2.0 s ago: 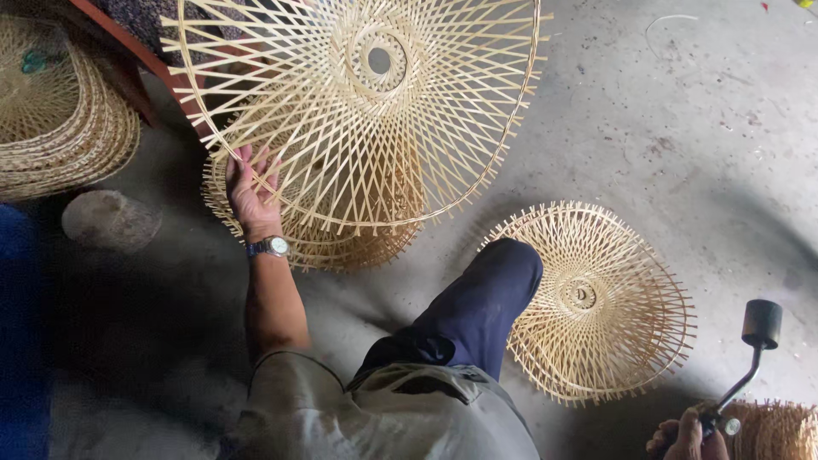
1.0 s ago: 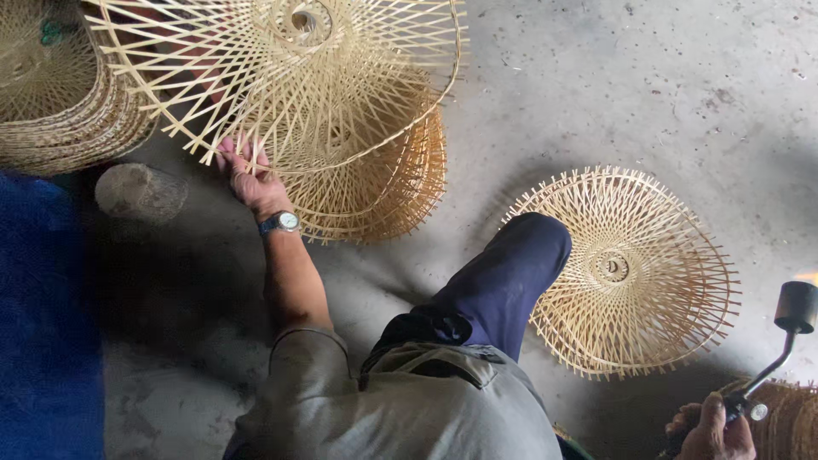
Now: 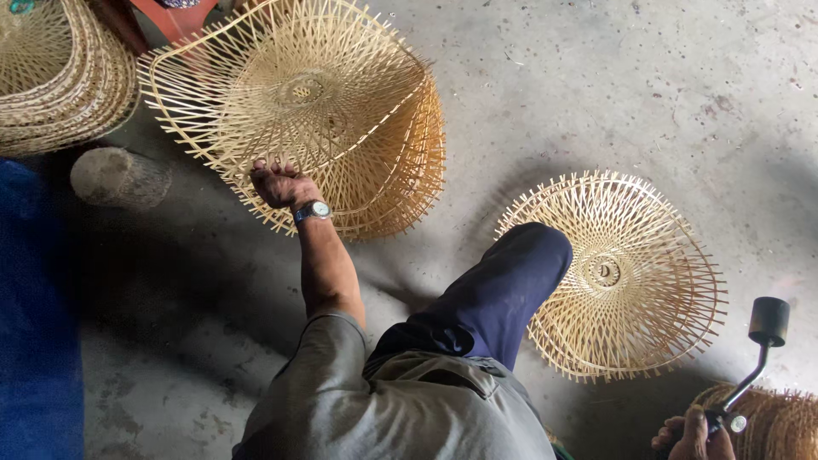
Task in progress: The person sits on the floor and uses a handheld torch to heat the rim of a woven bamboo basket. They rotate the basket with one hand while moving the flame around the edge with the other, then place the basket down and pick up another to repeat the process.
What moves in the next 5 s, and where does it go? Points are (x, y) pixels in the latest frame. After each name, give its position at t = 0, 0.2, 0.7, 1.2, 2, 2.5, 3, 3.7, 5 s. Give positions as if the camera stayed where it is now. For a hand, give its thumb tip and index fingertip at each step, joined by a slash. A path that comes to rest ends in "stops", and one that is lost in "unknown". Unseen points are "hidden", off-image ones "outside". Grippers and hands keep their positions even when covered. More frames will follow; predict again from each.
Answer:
handheld gas torch: (745, 382) (741, 377) (727, 364) (713, 375) (721, 444) (756, 433) (771, 402) (753, 391) outside
round woven bamboo basket: (303, 91) (307, 104) (300, 109) (316, 126) (360, 117) stops
round woven bamboo basket: (603, 271) (603, 271) (603, 271) (603, 271) (603, 271) (603, 271) (624, 247) (634, 237) hidden
left hand: (261, 169)/(262, 169) (278, 175)/(276, 176) (281, 183)/(282, 187) (329, 210)/(303, 224) (579, 255)/(587, 241) (545, 311)/(544, 305) (545, 298)/(553, 289) (559, 302)/(572, 291) unknown
right hand: (698, 405)/(685, 411) (696, 401)/(683, 409) (684, 394)/(668, 406) (670, 402)/(658, 409) (669, 440)/(662, 438) (705, 435)/(703, 438) (729, 401)/(728, 406) (715, 394)/(714, 398) outside

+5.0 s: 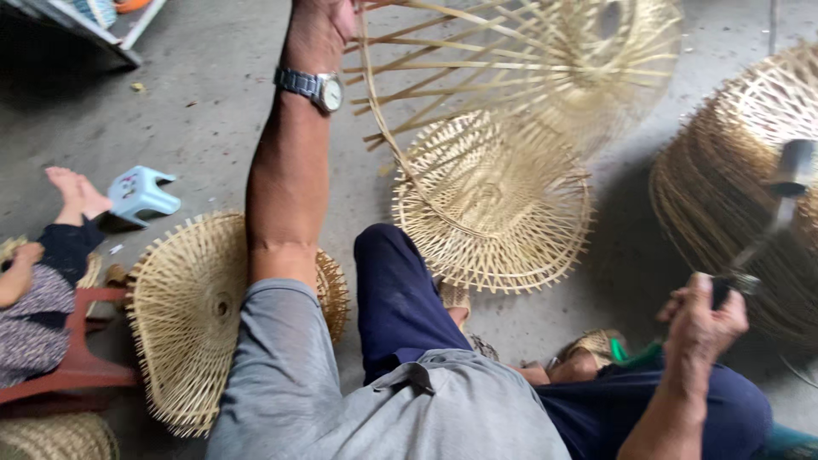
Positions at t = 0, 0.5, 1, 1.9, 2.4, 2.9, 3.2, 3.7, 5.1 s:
handheld gas torch: (757, 245) (760, 300) (754, 300) (658, 179) (691, 185) (730, 163) (750, 151) (725, 175) (708, 173)
round woven bamboo basket: hidden hidden hidden (582, 116) (561, 146) (536, 157) (523, 156) (505, 157) (493, 158)
right hand: (699, 275)/(696, 288) (739, 291)/(731, 298) (734, 293)/(726, 299) (635, 246)/(631, 249) (661, 254)/(655, 254) (701, 236)/(708, 230) (714, 227)/(725, 226) (712, 248)/(713, 250) (699, 237)/(687, 242)

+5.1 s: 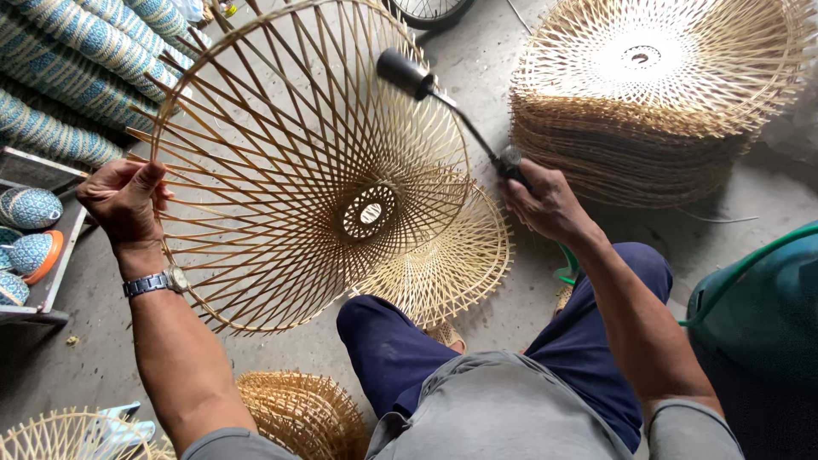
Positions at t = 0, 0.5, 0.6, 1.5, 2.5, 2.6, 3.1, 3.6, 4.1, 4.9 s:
handheld gas torch: (478, 137) (457, 164) (455, 152) (435, 188) (470, 132) (468, 126) (481, 126) (488, 138) (501, 154) (491, 162)
round woven bamboo basket: (369, 212) (364, 208) (362, 208) (356, 206) (353, 221) (352, 221) (348, 216) (348, 213) (344, 201) (349, 200)
left hand: (154, 162)/(157, 178) (141, 167)/(143, 184) (144, 167)/(146, 185) (151, 158)/(150, 172) (136, 176)/(134, 191) (131, 179)/(130, 194) (101, 193)/(102, 207) (108, 201)/(107, 212) (94, 204)/(97, 220) (105, 202)/(109, 215)
right hand: (507, 178)/(506, 186) (487, 205)/(487, 200) (480, 205)/(483, 201) (468, 224)/(475, 218) (490, 173)/(498, 177) (490, 165)/(499, 172) (495, 159)/(503, 171) (510, 174)/(520, 191) (516, 188)/(527, 206) (512, 203)/(514, 215)

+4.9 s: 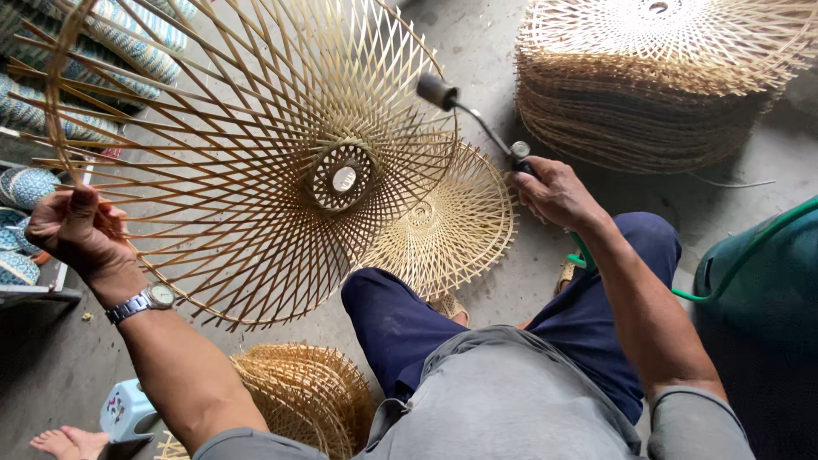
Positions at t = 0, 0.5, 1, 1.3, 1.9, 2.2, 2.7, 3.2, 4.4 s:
handheld gas torch: (492, 133) (484, 109) (500, 100) (462, 59) (513, 111) (521, 137) (497, 125) (483, 142) (502, 148)
round woven bamboo basket: (344, 178) (350, 178) (350, 179) (349, 181) (347, 181) (341, 167) (331, 133) (343, 144) (308, 51)
left hand: (87, 189)/(94, 202) (99, 184)/(105, 198) (99, 193)/(105, 209) (99, 197)/(104, 213) (93, 202)/(95, 218) (81, 198)/(83, 215) (62, 175)/(68, 184) (76, 170)/(84, 183) (21, 156)/(34, 164)
right hand: (514, 176)/(517, 189) (508, 146)/(513, 161) (516, 136)/(526, 155) (489, 100)/(498, 118) (531, 150)/(541, 168) (539, 178)/(548, 195) (516, 164)/(524, 178) (509, 176)/(507, 184) (523, 183)/(530, 196)

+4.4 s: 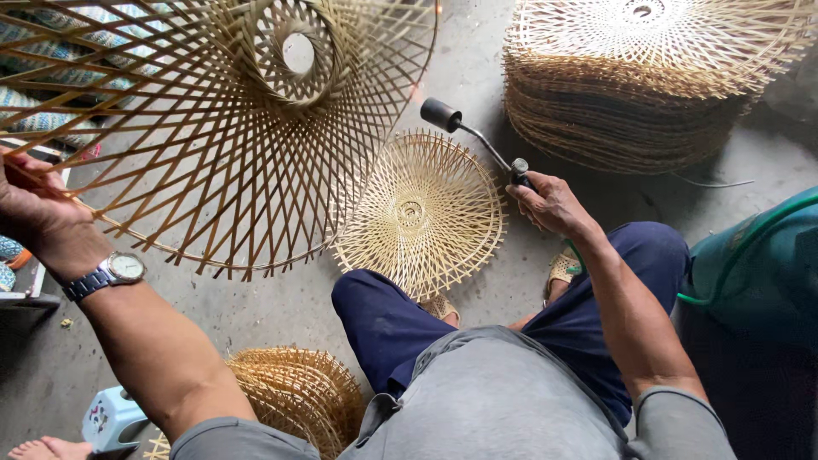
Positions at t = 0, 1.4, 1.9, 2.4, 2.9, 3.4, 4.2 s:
handheld gas torch: (492, 149) (483, 172) (463, 180) (481, 170) (488, 152) (466, 195) (454, 197)
round woven bamboo basket: (297, 52) (293, 53) (277, 46) (301, 38) (323, 39) (339, 41) (333, 55)
left hand: outside/(13, 168) (5, 146)/(27, 153) outside/(19, 144) (5, 142)/(24, 151) (34, 140)/(53, 151) (66, 138)/(88, 153) (127, 148)/(154, 157)
right hand: (513, 183)/(520, 197) (506, 214)/(513, 227) (492, 212)/(499, 225) (507, 203)/(515, 216) (512, 204)/(506, 212) (506, 228)/(509, 240) (492, 236)/(504, 250)

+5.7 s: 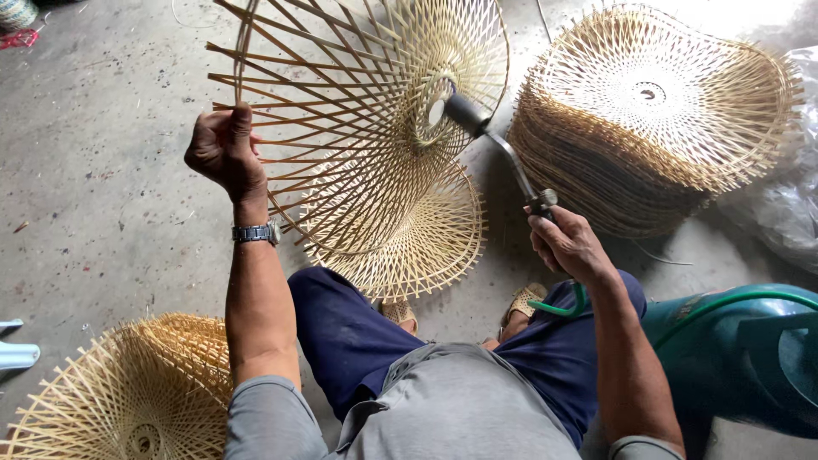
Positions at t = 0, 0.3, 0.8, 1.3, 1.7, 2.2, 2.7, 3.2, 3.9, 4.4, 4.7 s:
handheld gas torch: (515, 166) (505, 193) (519, 98) (496, 122) (476, 125) (453, 170) (448, 201) (459, 229) (490, 221) (503, 217) (474, 219)
round woven bamboo basket: (436, 112) (438, 115) (461, 130) (463, 142) (460, 143) (455, 115) (425, 77) (393, 80) (359, 93) (353, 73) (365, 66)
left hand: (241, 108)/(241, 124) (250, 108)/(249, 124) (291, 113)/(291, 123) (316, 125)/(317, 137) (323, 132)/(325, 141) (322, 133)/(331, 138) (297, 127)/(304, 126) (257, 108)/(265, 105) (175, 67)/(184, 77) (99, 29)/(114, 46) (66, 14)/(87, 32)
right hand: (536, 217)/(530, 222) (533, 229)/(532, 243) (532, 166)/(535, 179) (519, 179)/(522, 191) (504, 180)/(513, 198) (487, 217)/(494, 228) (485, 242)/(493, 246) (494, 265)/(510, 271) (515, 264)/(528, 276) (525, 256)/(535, 274) (499, 248)/(513, 268)

